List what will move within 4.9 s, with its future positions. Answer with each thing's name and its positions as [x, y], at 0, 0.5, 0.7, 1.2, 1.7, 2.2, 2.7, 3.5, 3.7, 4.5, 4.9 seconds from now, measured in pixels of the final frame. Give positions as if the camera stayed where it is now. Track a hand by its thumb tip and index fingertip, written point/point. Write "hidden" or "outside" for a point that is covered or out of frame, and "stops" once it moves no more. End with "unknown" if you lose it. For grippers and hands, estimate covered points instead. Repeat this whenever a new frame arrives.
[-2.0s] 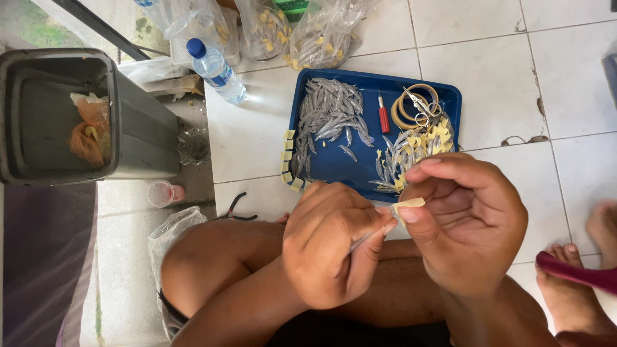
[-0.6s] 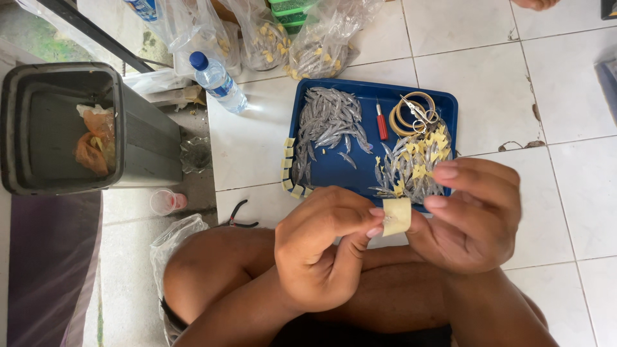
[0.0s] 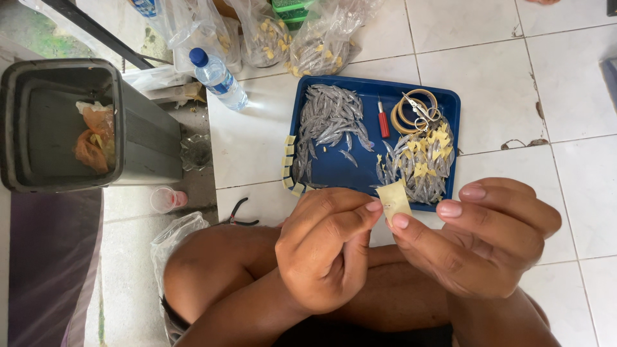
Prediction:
piece of yellow masking tape: [393, 200] [393, 195] [394, 194] [393, 197] [392, 193] [382, 189] [376, 184] [381, 199] [378, 197] [370, 203] [376, 212]
left hand: [365, 216]/[378, 214] [371, 219]/[381, 219] [379, 221]/[382, 223] [386, 221]/[383, 228] [381, 214]/[383, 223] [363, 207]/[370, 220] [338, 192]/[363, 202] [364, 201]/[373, 208] [357, 195]/[367, 204] [354, 207]/[355, 214] [351, 214]/[353, 225]
right hand: [404, 218]/[403, 232] [408, 206]/[404, 210] [412, 204]/[406, 203] [406, 201]/[408, 206] [413, 201]/[402, 198] [414, 194]/[394, 176] [409, 172]/[376, 164] [385, 181]/[384, 191] [382, 186]/[381, 192] [386, 204]/[379, 203] [401, 198]/[383, 217]

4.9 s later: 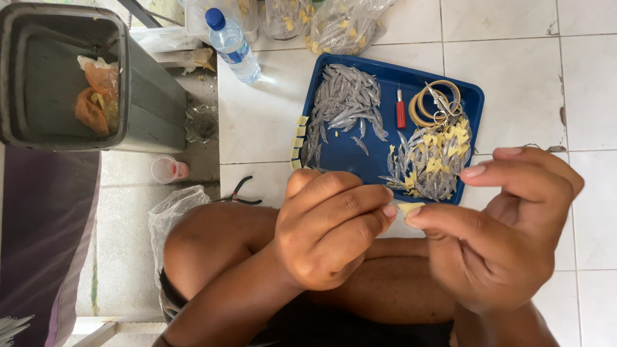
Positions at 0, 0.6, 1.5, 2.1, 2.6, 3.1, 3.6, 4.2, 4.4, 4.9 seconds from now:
small gray fish lure: hidden hidden [387, 213] [389, 199] [380, 174] [382, 169] [380, 159] [379, 148] [381, 145] hidden
piece of yellow masking tape: [410, 208] [409, 209] [407, 213] [398, 196] [400, 175] [396, 160] [393, 150] [392, 155] [395, 149] [467, 146]
left hand: [388, 209]/[384, 221] [364, 208]/[383, 213] [343, 198]/[375, 219] [374, 198]/[379, 206] [375, 178]/[373, 176] [378, 170]/[379, 167] [375, 164]/[374, 162] [370, 140]/[374, 141] [376, 141]/[377, 140] [289, 72]/[290, 63]
right hand: [436, 196]/[412, 214] [428, 207]/[411, 221] [429, 212]/[405, 229] [400, 203]/[405, 194] [403, 195]/[413, 145] [396, 163]/[398, 157] [389, 155]/[381, 152] [402, 151]/[397, 150] [387, 156]/[389, 142] [461, 151]/[462, 145]

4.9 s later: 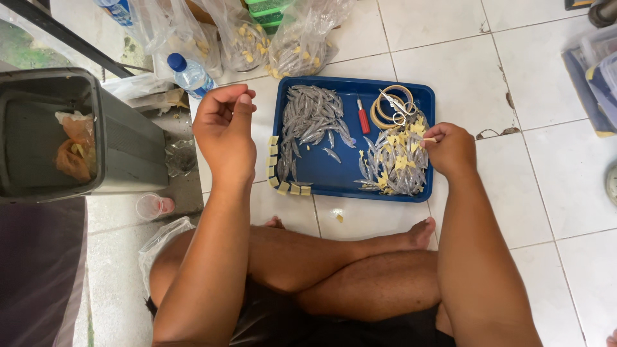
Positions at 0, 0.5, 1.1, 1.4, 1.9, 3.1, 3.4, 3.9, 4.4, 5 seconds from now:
small gray fish lure: hidden hidden hidden hidden [320, 106] [347, 139] [359, 129] [353, 151] stops
piece of yellow masking tape: [306, 191] [306, 191] [307, 186] [319, 171] [354, 127] [380, 129] [402, 118] [379, 132] [371, 132] [371, 134]
left hand: [244, 96]/[244, 88] [296, 137]/[301, 129] [296, 143]/[302, 147] [304, 138]/[307, 142] [315, 111]/[324, 105] [376, 135]/[377, 129] [353, 139]/[366, 122] [355, 142]/[355, 142] stops
right hand: [424, 145]/[424, 139] [316, 190]/[314, 178] [307, 190]/[308, 185] [309, 189]/[305, 188] [346, 138]/[355, 126] [399, 122]/[387, 121] [406, 122]/[401, 116] [378, 140]/[382, 134] [371, 138]/[377, 131] [371, 139]/[376, 133]

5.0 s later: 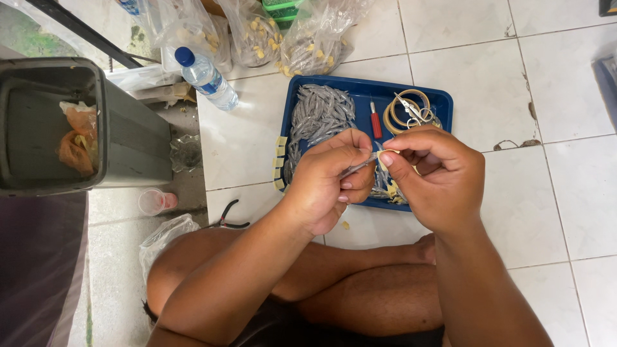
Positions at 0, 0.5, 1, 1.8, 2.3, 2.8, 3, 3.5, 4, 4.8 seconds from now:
small gray fish lure: [360, 166] [359, 167] [359, 168] [379, 162] [382, 179] [389, 178] [397, 174] [407, 178] stops
piece of yellow masking tape: [387, 153] [386, 154] [388, 153] [396, 157] [408, 161] [410, 161] [411, 157] [417, 161] [418, 159] [422, 164]
left hand: [365, 154]/[365, 155] [366, 154]/[364, 156] [369, 154]/[367, 159] [375, 160]/[372, 157] [388, 183]/[379, 170] [389, 184]/[384, 182] [393, 183]/[386, 184] [398, 187]/[397, 185] [390, 182]/[397, 184] [396, 186]/[400, 185]
right hand: [384, 152]/[390, 146] [383, 153]/[389, 147] [385, 157]/[397, 137] [389, 165]/[399, 126] [417, 169]/[411, 179] [432, 175]/[415, 176] [421, 170]/[423, 167] [427, 166]/[433, 164] [427, 161]/[433, 159] [431, 163]/[438, 167]

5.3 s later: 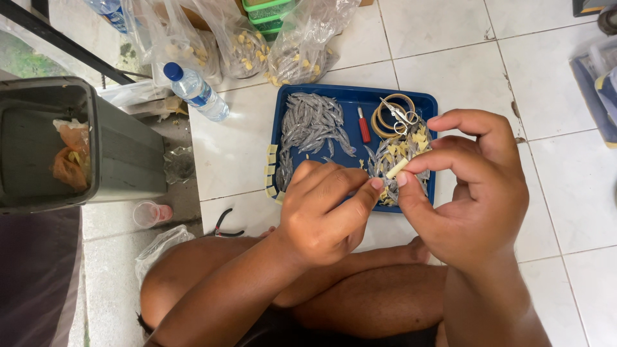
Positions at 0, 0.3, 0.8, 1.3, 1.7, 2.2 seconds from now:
small gray fish lure: [387, 180] [387, 180] [380, 179] [374, 178] [368, 177] [364, 174]
piece of yellow masking tape: [397, 168] [396, 167] [392, 167] [393, 170] [382, 159] [379, 156]
left hand: [370, 194]/[376, 188] [368, 188]/[377, 187] [364, 187]/[375, 189] [361, 190]/[375, 192] [357, 181]/[362, 189] [353, 179]/[358, 187]
right hand: [406, 166]/[413, 170] [409, 167]/[410, 168] [410, 167]/[405, 168] [409, 170]/[407, 170] [395, 175]/[389, 154] [427, 153]/[393, 144]

